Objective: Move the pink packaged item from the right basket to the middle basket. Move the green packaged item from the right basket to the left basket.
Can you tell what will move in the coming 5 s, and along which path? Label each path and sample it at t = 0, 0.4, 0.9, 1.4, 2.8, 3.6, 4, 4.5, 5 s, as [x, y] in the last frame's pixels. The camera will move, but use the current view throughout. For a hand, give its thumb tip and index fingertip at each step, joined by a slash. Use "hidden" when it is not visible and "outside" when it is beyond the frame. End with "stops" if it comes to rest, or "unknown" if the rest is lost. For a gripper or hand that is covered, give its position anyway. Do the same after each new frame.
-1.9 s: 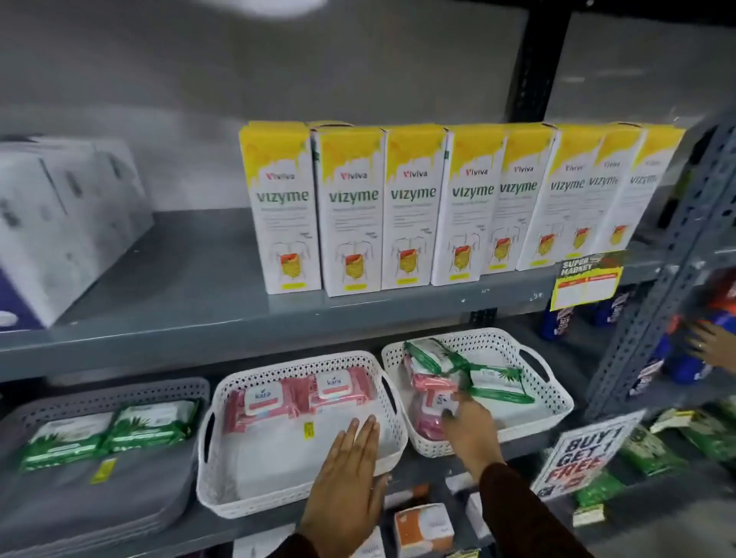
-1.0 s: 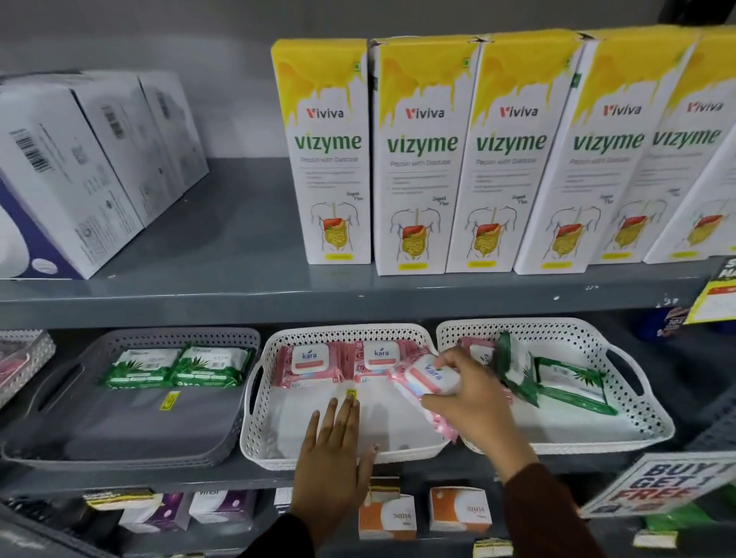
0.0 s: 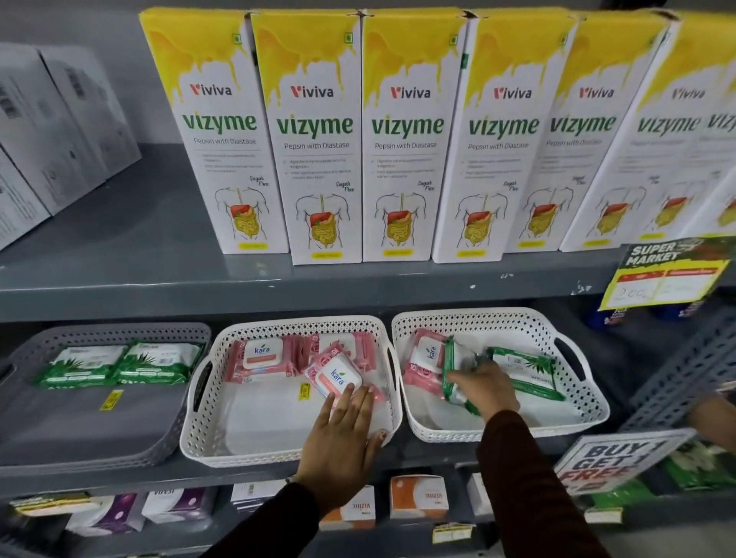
green wipes pack: [460, 374] [454, 358] [144, 366] [91, 386] [144, 395] stops
pink Kara wipes pack: [427, 361] [427, 361] [427, 361] [427, 361] [424, 358] [252, 379] [261, 381] stops
green wipes pack: [524, 372] [524, 372] [524, 372] [524, 372] [524, 372] [524, 372] [524, 372] [473, 369] [445, 358]
left hand: [383, 430]/[371, 389] [332, 439]/[317, 396] [159, 456]/[143, 413] [71, 463]/[65, 420] [248, 440]/[230, 399] [233, 442]/[228, 401] [335, 430]/[329, 386] [374, 426]/[366, 384] [300, 436]/[293, 390]
right hand: [442, 374]/[468, 375] [443, 370]/[477, 361] [183, 382]/[216, 352] [115, 406]/[139, 388] [420, 363]/[435, 349] [246, 390]/[264, 373] [445, 358]/[455, 351] [452, 400]/[467, 367] [435, 374]/[456, 353]

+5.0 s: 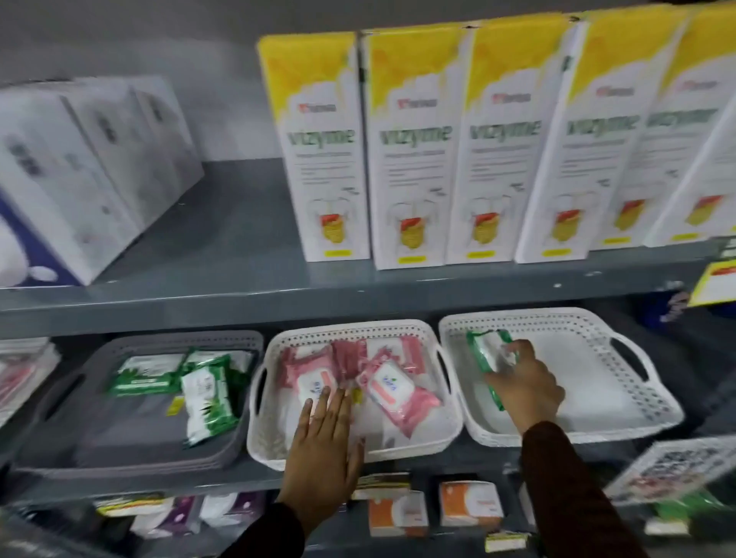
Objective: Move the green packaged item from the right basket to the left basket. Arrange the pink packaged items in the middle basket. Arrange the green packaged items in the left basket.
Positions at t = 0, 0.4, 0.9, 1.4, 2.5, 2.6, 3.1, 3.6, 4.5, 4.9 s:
pink Kara wipes pack: [396, 391] [396, 391] [396, 391] [398, 399] [380, 402] [378, 401] [371, 394] [386, 394] stops
green wipes pack: [208, 400] [208, 400] [208, 400] [208, 400] [208, 400] [208, 400] [208, 400] [197, 405] [197, 434] [194, 428]
pink Kara wipes pack: [314, 381] [314, 381] [314, 381] [314, 381] [319, 414] [319, 414] [315, 401] stops
green wipes pack: [492, 360] [246, 367] [121, 397] [132, 407] [132, 407] [132, 407] [132, 407] [139, 403] [127, 418] [125, 422]
left hand: [357, 440]/[347, 395] [149, 453]/[133, 425] [76, 462]/[75, 433] [242, 414]/[250, 398] [297, 422]/[331, 379] [294, 428]/[326, 381] [308, 403]/[308, 365] [110, 424]/[115, 403] [122, 427]/[107, 417] [82, 436]/[120, 405]
right hand: [487, 376]/[506, 355] [230, 392]/[254, 364] [116, 419]/[141, 399] [330, 379]/[332, 372] [379, 409]/[378, 374] [382, 411]/[379, 375] [378, 405]/[368, 369] [200, 404]/[179, 382] [203, 448]/[167, 424] [192, 440]/[179, 399]

